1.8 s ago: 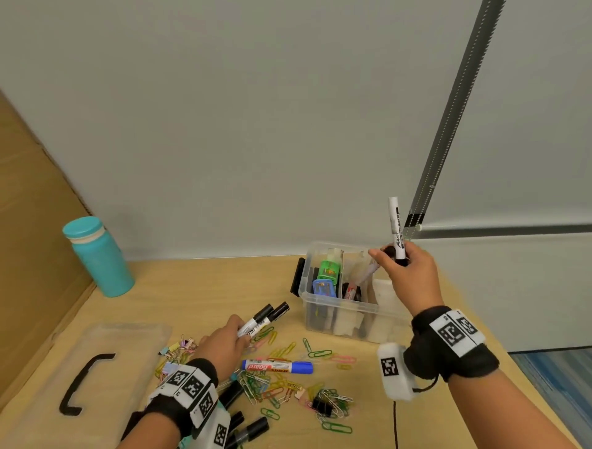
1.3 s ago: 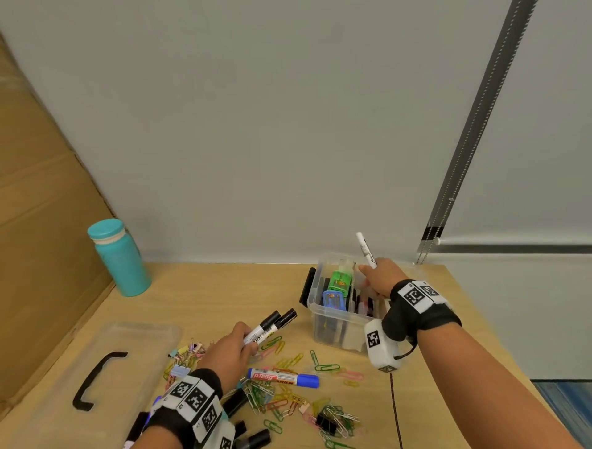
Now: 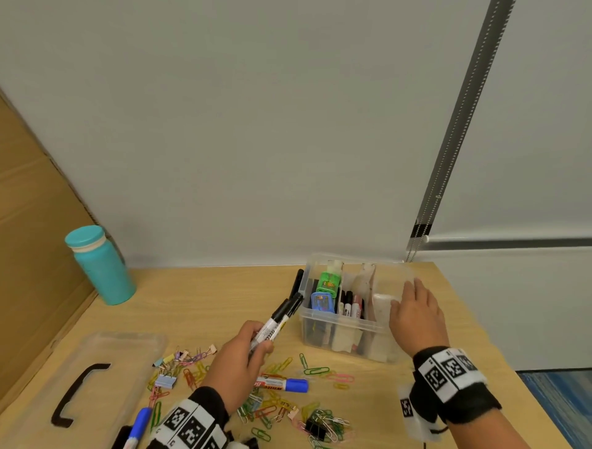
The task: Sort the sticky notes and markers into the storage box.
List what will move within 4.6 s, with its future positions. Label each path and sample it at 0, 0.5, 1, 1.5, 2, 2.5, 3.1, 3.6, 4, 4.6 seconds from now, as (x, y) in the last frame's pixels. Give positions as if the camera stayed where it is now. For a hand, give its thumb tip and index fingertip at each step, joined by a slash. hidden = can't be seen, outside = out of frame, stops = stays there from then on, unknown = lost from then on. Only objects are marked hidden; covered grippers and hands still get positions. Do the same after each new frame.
pair of white markers with black caps: (277, 320) (369, 274) (366, 282) (347, 303) (347, 303) (347, 303) hidden hidden hidden hidden
whiteboard marker with blue cap: (279, 383) (279, 383) (279, 383) (279, 383) (279, 383) (260, 382) (355, 284) (348, 302) stops
teal highlighter with black cap: (217, 416) (217, 416) (217, 416) (216, 417) (215, 418) (200, 381) (226, 360) (255, 364) (362, 291) (358, 306)
left hand: (270, 341)/(273, 334) (360, 293)/(359, 277) (359, 296)/(355, 295) (291, 314)/(301, 307) (217, 422)/(218, 402) (204, 389)/(206, 369) (227, 368)/(231, 355) (260, 367)/(263, 350) (356, 304)/(349, 281) (347, 313)/(356, 287)
right hand: (395, 301)/(407, 281) (398, 307)/(409, 288) (397, 306)/(407, 288) (398, 307)/(407, 288) (313, 363)/(305, 354) (285, 378)/(286, 371) (361, 271)/(368, 264) (400, 302)/(407, 283) (401, 313)/(415, 290) (401, 312)/(415, 288)

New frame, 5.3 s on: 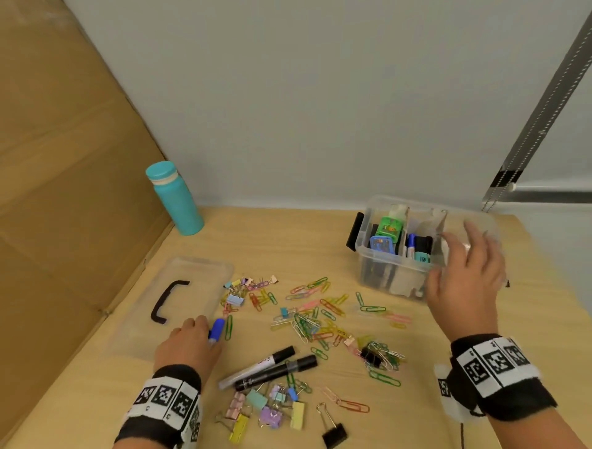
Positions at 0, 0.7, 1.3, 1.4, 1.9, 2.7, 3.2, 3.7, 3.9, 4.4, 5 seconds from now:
slim white marker with black cap: (257, 368) (246, 361) (284, 317) (299, 300) (459, 209) (450, 182) (431, 231) (419, 231) stops
all-black marker: (276, 372) (261, 372) (296, 326) (309, 309) (437, 233) (408, 242) (408, 242) hidden hidden hidden hidden
whiteboard marker with blue cap: (216, 331) (218, 337) (238, 315) (244, 302) (301, 265) (301, 270) (318, 288) (328, 275) (372, 263) (435, 215) (420, 242)
white marker with black cap: (207, 337) (208, 331) (227, 321) (235, 309) (290, 276) (290, 280) (304, 287) (306, 279) (352, 268) (336, 269) (336, 277)
left hand: (221, 334)/(210, 326) (221, 346)/(211, 330) (232, 329)/(230, 320) (238, 319)/(237, 315) (298, 284)/(300, 277) (297, 289)/(299, 275) (319, 298)/(314, 286) (325, 281)/(324, 277) (370, 270)/(371, 263) (336, 281)/(339, 243) (334, 288)/(346, 261)
right hand: (441, 266)/(449, 239) (283, 364)/(278, 346) (313, 325)/(301, 315) (330, 314)/(317, 305) (470, 232)/(466, 229) (451, 199)/(454, 189) (424, 225)/(430, 237) (405, 249)/(397, 251) (372, 272)/(364, 281) (438, 202)/(438, 213) (468, 251)/(486, 230)

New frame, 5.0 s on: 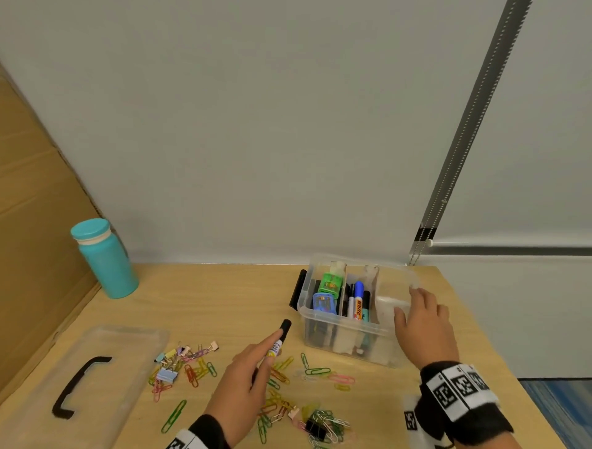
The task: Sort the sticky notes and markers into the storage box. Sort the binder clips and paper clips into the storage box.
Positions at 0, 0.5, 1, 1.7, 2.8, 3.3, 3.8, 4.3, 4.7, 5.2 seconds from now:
white marker with black cap: (277, 344) (366, 282) (370, 287) (367, 301) stops
small teal binder clip: (225, 385) (225, 385) (225, 385) (225, 385) (237, 354) (236, 352) (236, 350) hidden hidden hidden
small cream binder clip: (214, 345) (214, 345) (214, 345) (214, 345) (214, 345) (216, 348) (243, 347) hidden hidden hidden
small purple binder clip: hidden hidden hidden hidden (170, 351) (170, 351) (170, 351) (141, 360) (178, 368) (255, 372)
left hand: (275, 356)/(286, 327) (362, 307)/(362, 280) (365, 311)/(365, 295) (188, 390)/(197, 362) (179, 381)/(178, 374) (171, 326)/(175, 332) (177, 350)/(179, 352) (143, 359)/(142, 362) (179, 367)/(178, 371) (251, 370)/(250, 374)
right hand: (398, 308)/(410, 287) (404, 317)/(409, 298) (403, 316)/(407, 300) (376, 327)/(381, 301) (246, 349)/(236, 347) (216, 348)/(219, 341) (243, 333)/(233, 337) (185, 352)/(197, 342) (232, 342)/(234, 342) (400, 274)/(396, 277)

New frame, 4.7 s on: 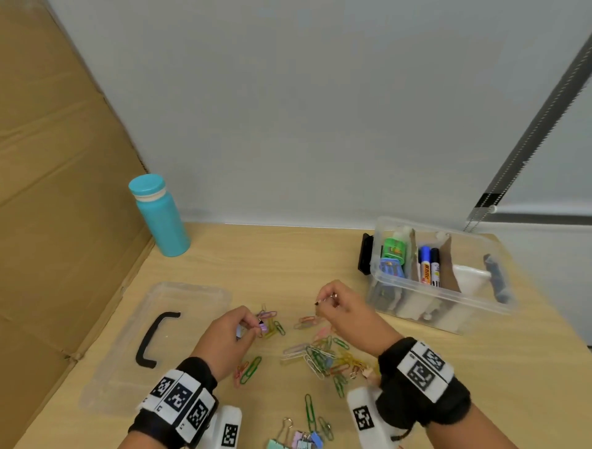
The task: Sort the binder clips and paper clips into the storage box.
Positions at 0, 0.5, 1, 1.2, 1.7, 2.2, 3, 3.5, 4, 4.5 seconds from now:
small purple binder clip: (262, 327) (344, 335) (451, 309) (492, 263) hidden hidden hidden hidden hidden hidden
black binder clip: (395, 388) (395, 388) (395, 388) (395, 388) (395, 388) (395, 388) (392, 384) (385, 353) (400, 349) hidden
left hand: (257, 325)/(256, 329) (332, 332)/(332, 336) (438, 308)/(440, 312) (476, 257)/(475, 258) (477, 255)/(463, 254) (359, 328)/(366, 325) (229, 323)/(239, 305) (225, 302)/(237, 309) (239, 320)/(245, 311) (255, 320)/(252, 312)
right hand: (315, 304)/(316, 304) (481, 241)/(474, 244) (500, 288)/(504, 269) (499, 290)/(504, 270) (503, 289)/(508, 267) (508, 290)/(505, 273) (389, 382)/(389, 370) (391, 355)/(400, 365) (403, 344)/(412, 348) (363, 365)/(371, 359)

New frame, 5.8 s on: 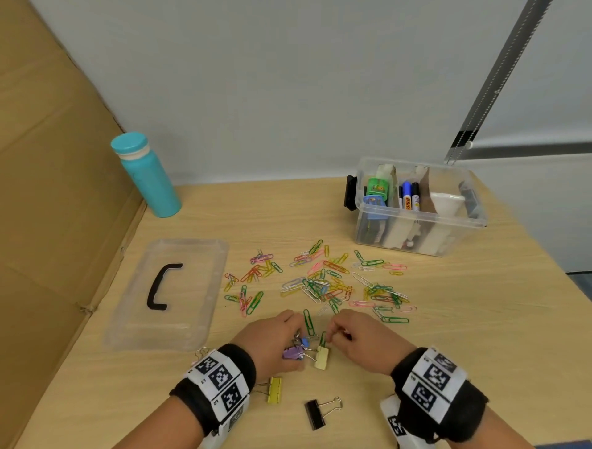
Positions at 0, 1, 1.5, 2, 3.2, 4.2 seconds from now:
large purple binder clip: (293, 353) (320, 288) (339, 288) (447, 196) hidden hidden
pale yellow binder clip: (322, 357) (457, 156) hidden hidden hidden hidden
mint green binder clip: (295, 350) (295, 350) hidden hidden hidden (273, 315)
pink binder clip: (203, 364) (203, 364) (203, 364) (203, 364) (203, 364) (225, 348)
left hand: (305, 364)/(303, 336) (325, 295)/(315, 293) (346, 291)/(338, 290) (455, 198)/(442, 196) (366, 270)/(366, 256) (236, 349)/(242, 340)
right hand: (332, 334)/(328, 340) (440, 161)/(443, 173) (452, 171)/(450, 169) (466, 207)/(475, 186) (472, 212)/(481, 192) (276, 323)/(270, 314)

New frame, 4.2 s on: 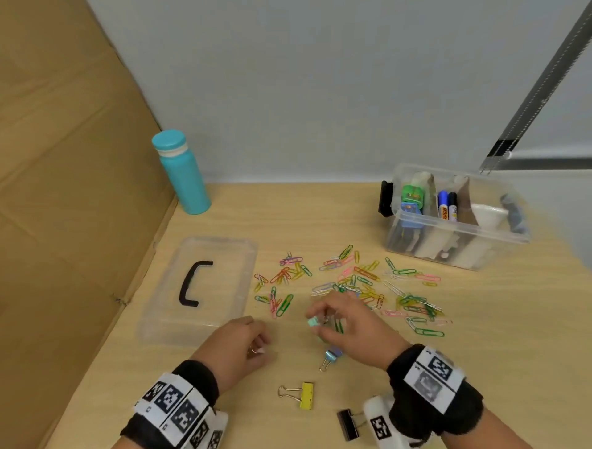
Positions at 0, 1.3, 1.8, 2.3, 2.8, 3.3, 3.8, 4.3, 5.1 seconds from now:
mint green binder clip: (314, 321) hidden (387, 346) (387, 350) (388, 354) hidden hidden hidden hidden
bright yellow binder clip: (306, 395) (306, 358) (310, 352) (296, 343) (284, 334) (279, 325) (303, 304) (356, 286) hidden
small blue binder clip: hidden (353, 356) (373, 335) (366, 400) hidden hidden hidden hidden hidden
small teal binder clip: (330, 356) (330, 356) (328, 358) (324, 353) (293, 336) (289, 328) (313, 307) (363, 286) (377, 279)
large black binder clip: (348, 425) (348, 425) (348, 425) (348, 425) (372, 338) (333, 326) (389, 295) (501, 184) hidden
small patterned binder clip: hidden (327, 318) (327, 318) (327, 318) (327, 318) (327, 317) (377, 291) hidden hidden
left hand: (269, 351)/(274, 343) (320, 367)/(317, 352) (324, 354)/(320, 357) (335, 355)/(321, 339) (301, 341)/(295, 331) (297, 333)/(291, 323) (321, 312)/(314, 306) (374, 290)/(365, 284) (390, 284)/(384, 277)
right hand: (313, 328)/(306, 319) (349, 353)/(347, 346) (377, 325)/(368, 330) outside/(339, 397) (375, 333)/(364, 336) (320, 332)/(323, 306) (367, 298)/(372, 293) (482, 181)/(488, 185) (512, 212)/(512, 193)

